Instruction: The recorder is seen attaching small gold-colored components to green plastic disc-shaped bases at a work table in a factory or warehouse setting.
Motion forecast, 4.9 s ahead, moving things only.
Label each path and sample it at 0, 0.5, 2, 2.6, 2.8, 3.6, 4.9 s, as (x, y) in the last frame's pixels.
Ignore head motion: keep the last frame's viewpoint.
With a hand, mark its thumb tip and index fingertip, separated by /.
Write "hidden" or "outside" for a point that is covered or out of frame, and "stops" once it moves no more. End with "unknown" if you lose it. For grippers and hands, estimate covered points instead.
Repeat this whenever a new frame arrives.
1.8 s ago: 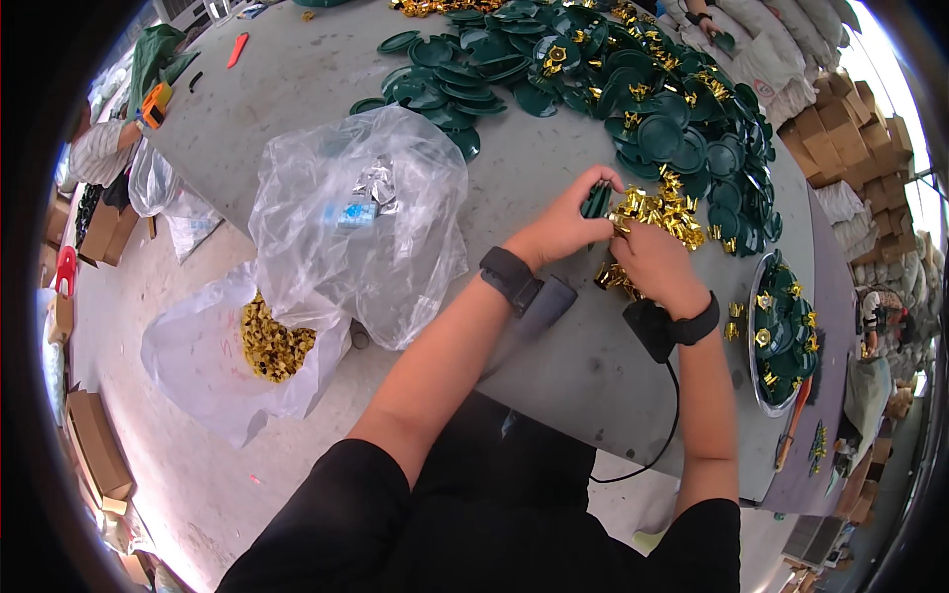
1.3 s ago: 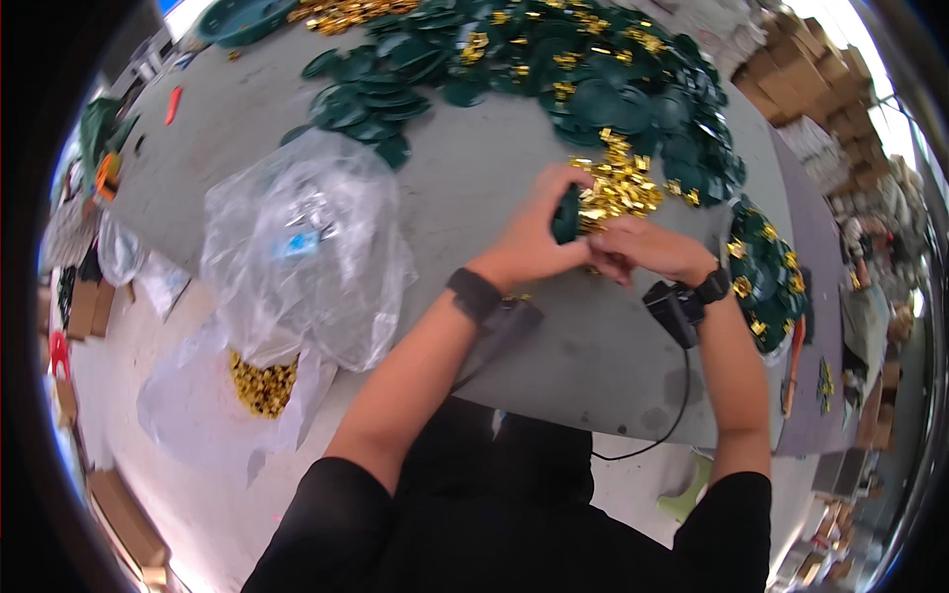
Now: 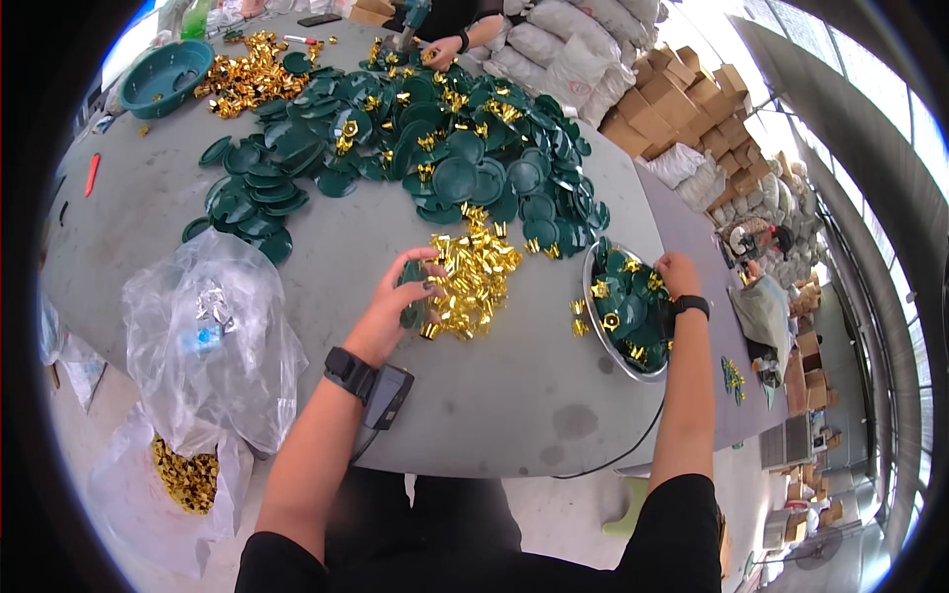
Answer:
small stack of green plastic discs: (412, 292) (379, 272) (423, 296) (433, 297) (434, 309) (443, 300) (367, 274)
left hand: (427, 287)/(435, 255) (370, 250)/(381, 229) (438, 299)/(443, 248) (451, 306)/(460, 253) (449, 325)/(457, 276) (465, 318)/(457, 266) (355, 245)/(365, 223)
right hand: (664, 257)/(668, 258) (512, 293)/(516, 275) (448, 318)/(458, 292) (453, 319)/(458, 300) (447, 321)/(446, 296) (461, 312)/(453, 295) (605, 295)/(613, 278)

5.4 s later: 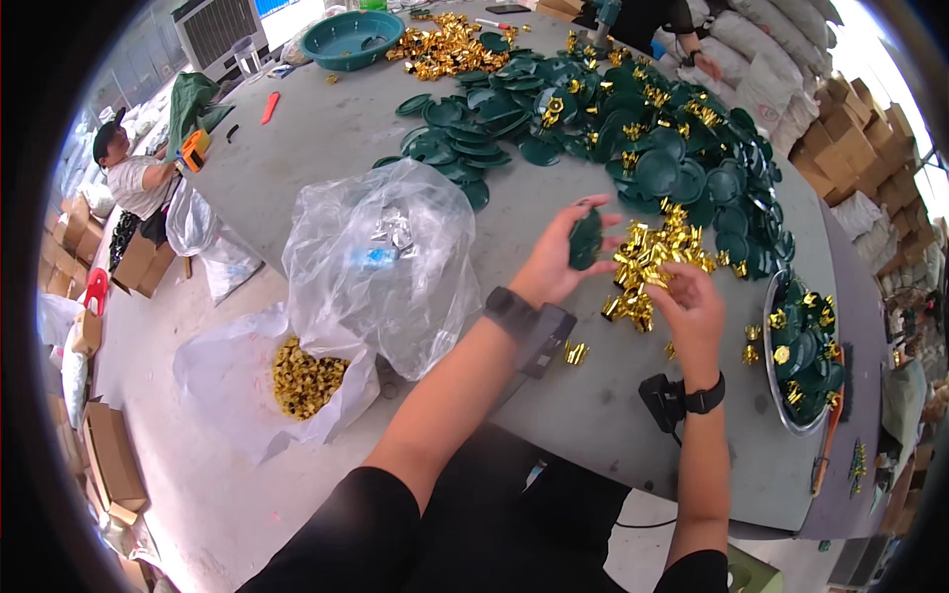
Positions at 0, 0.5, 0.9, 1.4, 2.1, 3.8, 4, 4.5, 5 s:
small stack of green plastic discs: (584, 239) (606, 240) (623, 242) (632, 263) (872, 334) hidden hidden hidden hidden
small gold cup component: (657, 277) (648, 275) (628, 270) (755, 300) (885, 342) hidden hidden hidden hidden
left hand: (581, 207)/(606, 201) (651, 247)/(662, 238) (635, 247)/(645, 232) (650, 276)/(654, 246) (572, 213)/(589, 208) (588, 244)/(588, 239) (592, 236)/(593, 231) stops
right hand: (649, 292)/(662, 271) (644, 288)/(653, 264) (628, 280)/(636, 258) (642, 272)/(634, 275) (880, 338)/(883, 337) (659, 189)/(673, 171) (670, 203)/(675, 185) (664, 217)/(667, 198) (769, 263)/(774, 253)

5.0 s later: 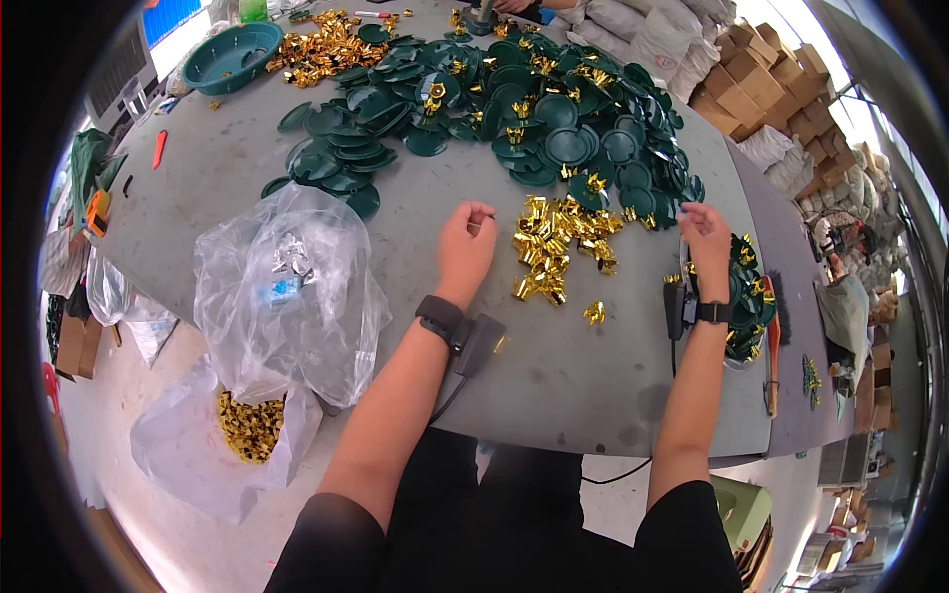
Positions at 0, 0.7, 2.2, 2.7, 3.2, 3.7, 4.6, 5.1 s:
stack of green plastic discs: (565, 145) (565, 145) (565, 145) (576, 144) (597, 137) (598, 149) (794, 297) (784, 304)
left hand: (489, 222)/(490, 215) (498, 219)/(496, 213) (484, 219)/(484, 216) (487, 221)/(486, 217) (485, 217)/(484, 215) (482, 220)/(482, 217) (466, 215)/(469, 214) (468, 215)/(472, 213)
right hand: (680, 218)/(684, 207) (599, 196)/(602, 182) (564, 201)/(561, 153) (566, 159)/(598, 133) (594, 132)/(596, 136) (607, 142)/(600, 146) (800, 298)/(794, 304) (793, 306)/(788, 305)

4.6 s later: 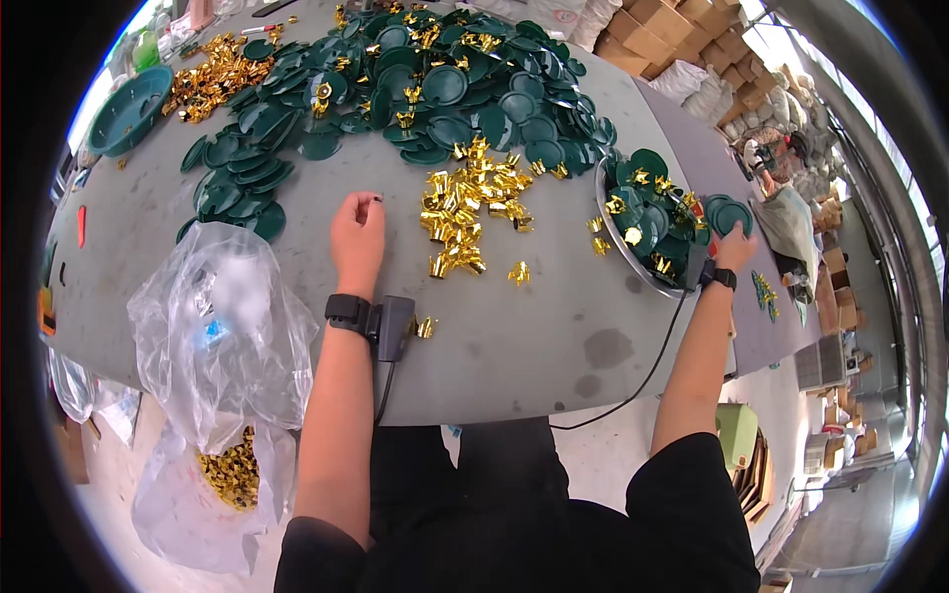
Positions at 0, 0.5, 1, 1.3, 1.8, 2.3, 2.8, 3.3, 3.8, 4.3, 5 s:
stack of green plastic discs: (728, 216) (719, 225) (710, 229) (712, 236) (657, 223) (384, 211) (368, 194) (370, 194) (372, 197) (382, 189) (415, 215)
handful of green plastic discs: hidden hidden hidden hidden hidden hidden (513, 118) (494, 119) (500, 119) (492, 140) (428, 202)
left hand: (374, 204)/(377, 202) (376, 203)/(379, 200) (372, 202)/(375, 201) (388, 208)/(389, 205) (397, 192)/(394, 176) (381, 193)/(376, 172) (359, 175)/(362, 162) (364, 174)/(367, 162) (367, 179)/(368, 165) (379, 173)/(386, 151) (412, 197)/(437, 176)
right hand: (734, 217)/(729, 224) (728, 226)/(723, 226) (728, 230)/(720, 229) (734, 238)/(724, 239) (662, 217)/(669, 221) (468, 262)/(466, 222) (509, 144)/(514, 110) (489, 135)/(504, 101) (490, 132)/(509, 108) (489, 146)/(489, 116) (418, 224)/(434, 155)

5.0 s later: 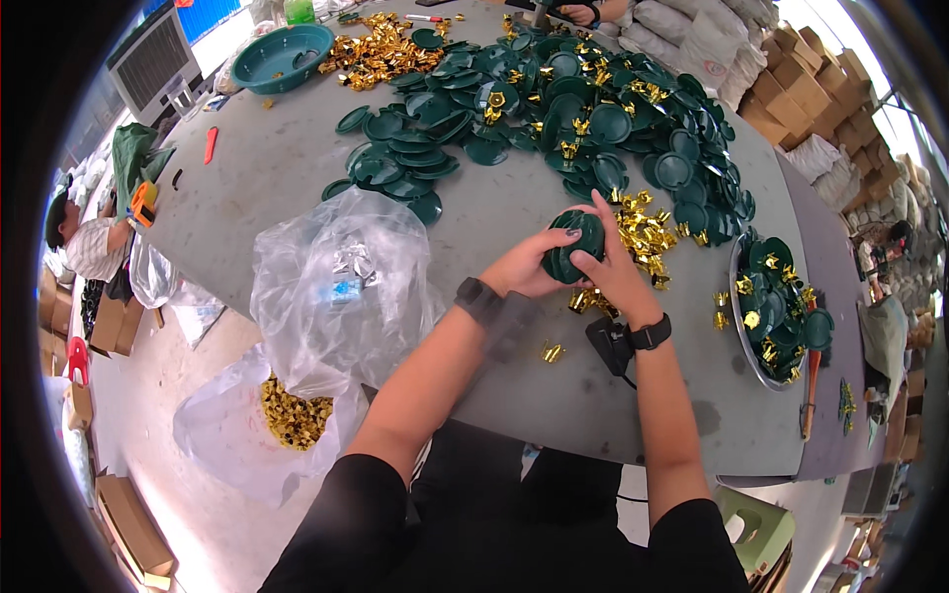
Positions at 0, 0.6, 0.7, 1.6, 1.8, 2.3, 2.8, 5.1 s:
stack of green plastic discs: (569, 248) (531, 214) (530, 214) (540, 215) (546, 218) (554, 215) (557, 216) (523, 220)
small gold cup component: hidden (641, 201) (630, 202) (578, 213) (586, 212) (588, 224) (590, 230) hidden
left hand: (573, 231)/(597, 216) (529, 196)/(544, 175) (528, 196)/(541, 176) (548, 209)/(557, 177) (556, 217)/(565, 180) (575, 239)/(574, 188) (576, 239)/(572, 196) (542, 244)/(546, 219)
right hand: (571, 258)/(597, 195) (632, 216)/(646, 194) (630, 210)/(639, 195) (587, 211)/(580, 202) (592, 211)/(584, 205) (598, 224)/(592, 219) (604, 236)/(595, 224) (666, 242)/(664, 237)

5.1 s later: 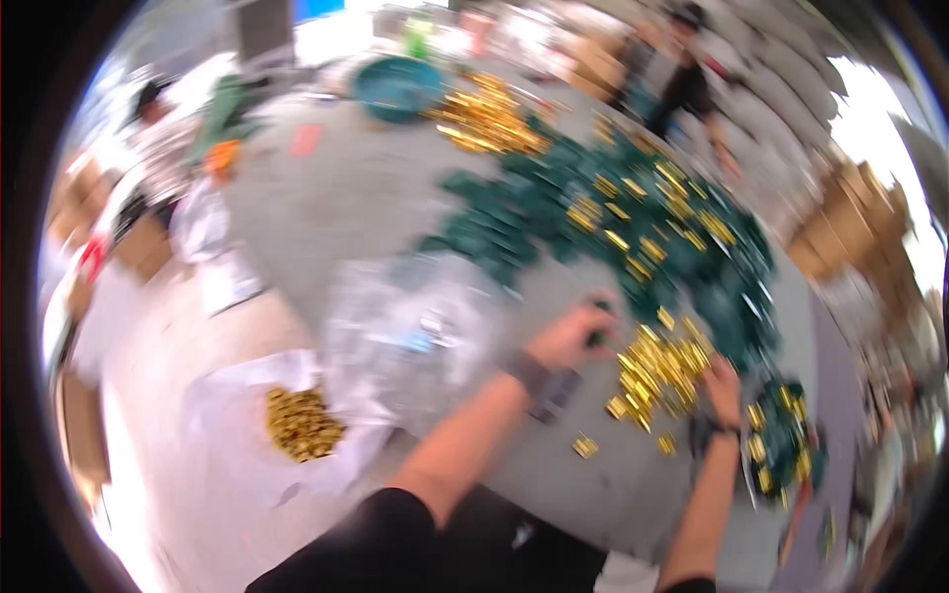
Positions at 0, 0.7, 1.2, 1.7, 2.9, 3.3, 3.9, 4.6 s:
stack of green plastic discs: (598, 325) (595, 304) (602, 316) (601, 319) (621, 345) (629, 356) (645, 331) (643, 334)
green plastic disc: hidden hidden hidden hidden (634, 342) (672, 357) (688, 366) (658, 369)
left hand: (607, 350)/(617, 330) (595, 294)/(602, 281) (601, 302)/(613, 285) (601, 310)/(617, 288) (628, 336)/(651, 318) (642, 334)/(665, 333) (646, 346)/(655, 325) (657, 387)/(672, 345)
right hand: (706, 370)/(705, 365) (717, 375)/(718, 366) (716, 380)/(717, 373) (715, 379)/(717, 372) (674, 372)/(692, 340) (644, 380)/(682, 333) (688, 364)/(689, 339) (680, 358)/(658, 351)

